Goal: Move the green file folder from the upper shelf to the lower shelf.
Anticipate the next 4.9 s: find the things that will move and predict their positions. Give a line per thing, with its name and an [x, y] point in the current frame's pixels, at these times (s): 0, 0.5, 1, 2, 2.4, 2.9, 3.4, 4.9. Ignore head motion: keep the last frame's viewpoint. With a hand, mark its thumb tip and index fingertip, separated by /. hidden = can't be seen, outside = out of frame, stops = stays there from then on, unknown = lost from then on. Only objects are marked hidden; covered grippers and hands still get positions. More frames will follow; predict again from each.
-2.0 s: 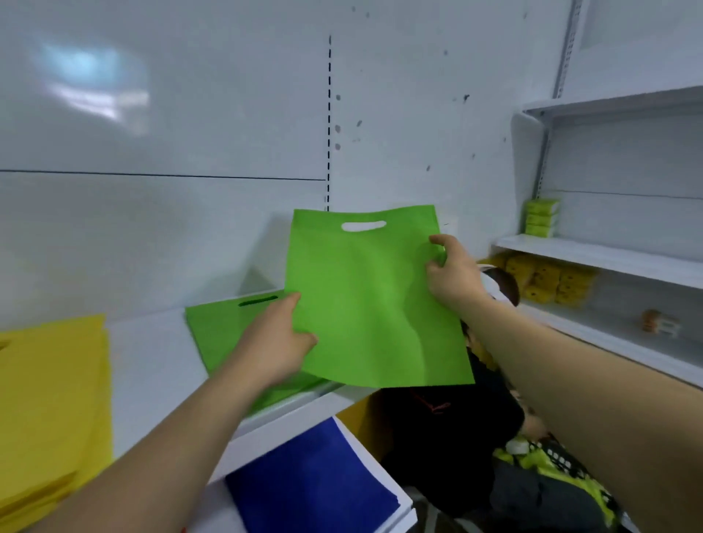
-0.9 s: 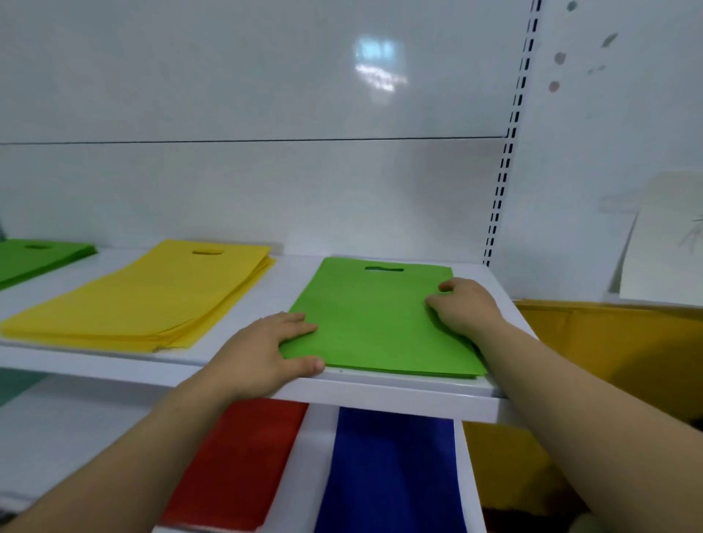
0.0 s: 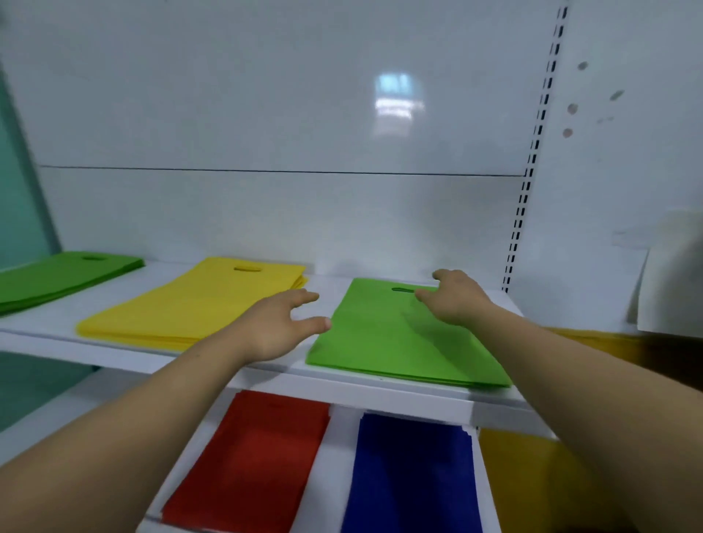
green non-woven bag: [55, 275] [55, 275] [55, 275] [83, 287] [84, 262] [93, 233] [155, 306] [444, 325]
left hand: [330, 320]/[321, 289] [24, 319]/[29, 283] outside outside outside outside [13, 303]/[43, 264] [345, 340]/[341, 303]
right hand: [415, 288]/[436, 272] [160, 257]/[199, 238] [23, 273]/[69, 259] [90, 273]/[108, 258] [61, 240]/[68, 226] [28, 201]/[36, 179] [48, 289]/[77, 249] [478, 295]/[496, 285]

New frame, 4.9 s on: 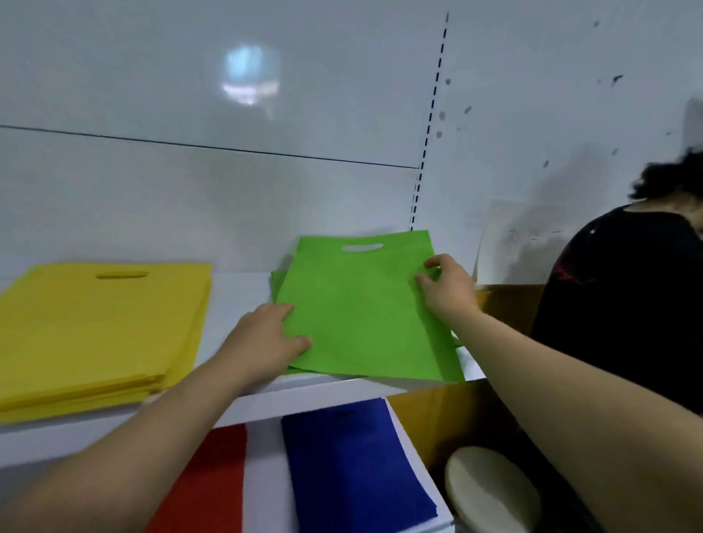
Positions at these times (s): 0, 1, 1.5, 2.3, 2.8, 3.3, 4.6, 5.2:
green non-woven bag: [368, 306] [351, 314] [318, 304] stops
left hand: [310, 339]/[288, 301] [346, 364]/[309, 327] [298, 321]/[274, 285] unknown
right hand: [418, 273]/[427, 262] [386, 302]/[394, 296] [352, 265]/[363, 250] outside outside outside outside outside

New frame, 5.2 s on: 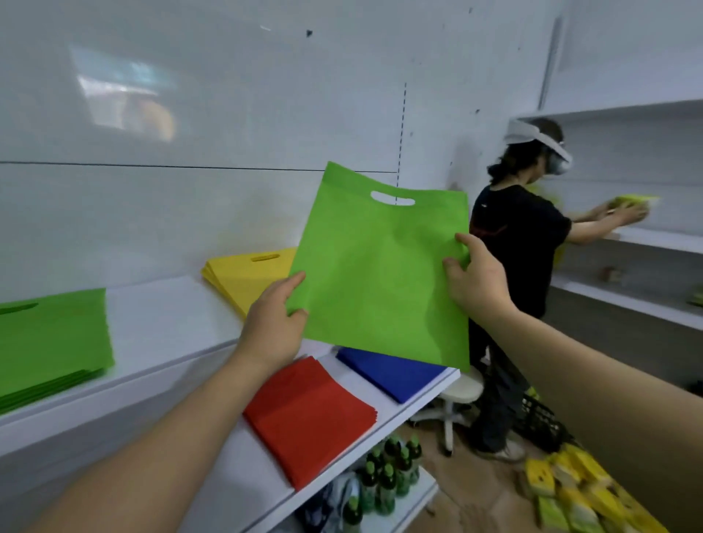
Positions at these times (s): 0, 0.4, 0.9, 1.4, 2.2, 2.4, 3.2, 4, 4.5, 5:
green non-woven bag: [382, 273] [537, 256] [530, 242] [445, 235] [407, 255] [406, 255] [413, 254] [416, 248] stops
left hand: [299, 311]/[300, 272] [469, 283]/[464, 250] [478, 263]/[475, 236] [416, 252]/[407, 233] [433, 268]/[393, 263] [430, 267]/[392, 262] [429, 272]/[395, 268] [413, 262]/[388, 255] [352, 275]/[321, 259] [165, 365]/[94, 354]
right hand: [448, 255]/[457, 232] [607, 240]/[615, 219] [584, 231]/[593, 215] [478, 219]/[480, 209] [423, 253]/[414, 242] [420, 247]/[414, 241] [424, 251]/[416, 248] [420, 244]/[414, 241] [355, 236]/[346, 230] [207, 278]/[202, 268]

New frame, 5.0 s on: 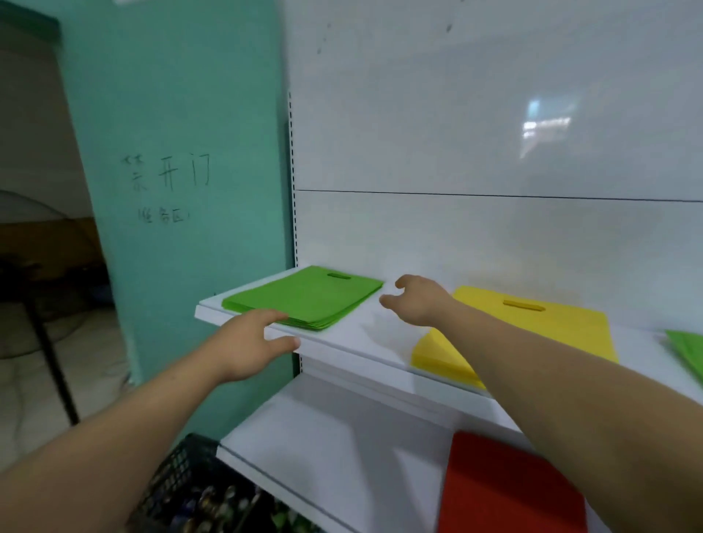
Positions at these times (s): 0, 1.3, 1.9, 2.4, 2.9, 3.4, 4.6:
green non-woven bag: [308, 293] [332, 308] [325, 275] [354, 284] [599, 442] hidden outside
left hand: [298, 338]/[287, 311] [261, 293]/[277, 286] [260, 286]/[264, 262] [279, 279]/[289, 253] [442, 376]/[470, 327] outside outside
right hand: [383, 295]/[399, 286] [352, 285]/[360, 270] [344, 253]/[350, 237] [373, 256]/[392, 234] outside unknown

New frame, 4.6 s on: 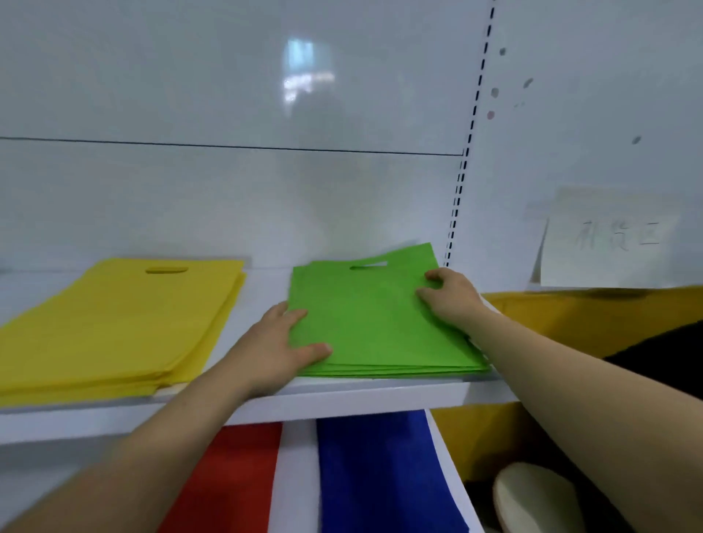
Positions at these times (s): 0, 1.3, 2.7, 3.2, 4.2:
green non-woven bag: [376, 313] [370, 319] [334, 299] stops
left hand: [329, 347]/[306, 302] [360, 382]/[327, 326] outside outside outside
right hand: [419, 288]/[428, 273] [407, 306]/[417, 289] outside/[72, 250] outside outside

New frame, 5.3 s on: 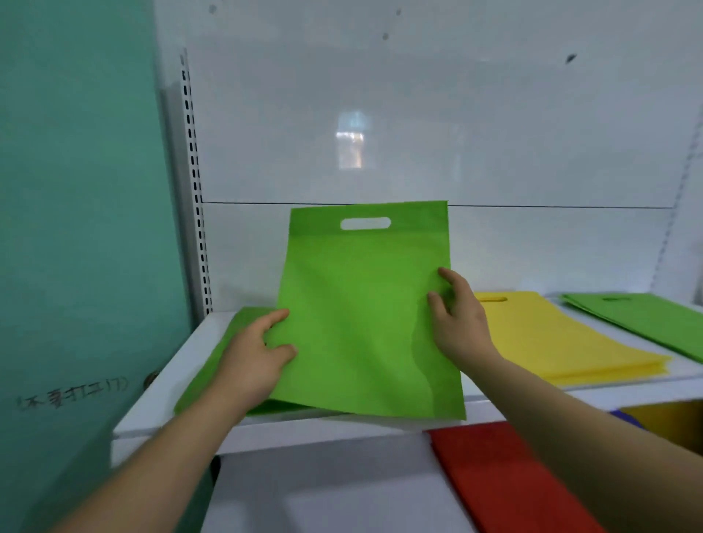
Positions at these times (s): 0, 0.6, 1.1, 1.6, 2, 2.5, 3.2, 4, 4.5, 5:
green non-woven bag: [366, 312] [680, 348] outside outside outside outside outside outside hidden hidden
left hand: [292, 346]/[291, 307] [583, 371]/[570, 320] outside outside outside/[678, 298] outside/[678, 328] outside/[684, 327] [586, 382]/[524, 344] [389, 407]/[337, 375] [257, 384]/[238, 350]
right hand: [433, 290]/[441, 265] outside outside outside outside outside/[700, 306] outside/[699, 309] [570, 308]/[542, 289] [403, 332]/[396, 318] [334, 339]/[348, 319]

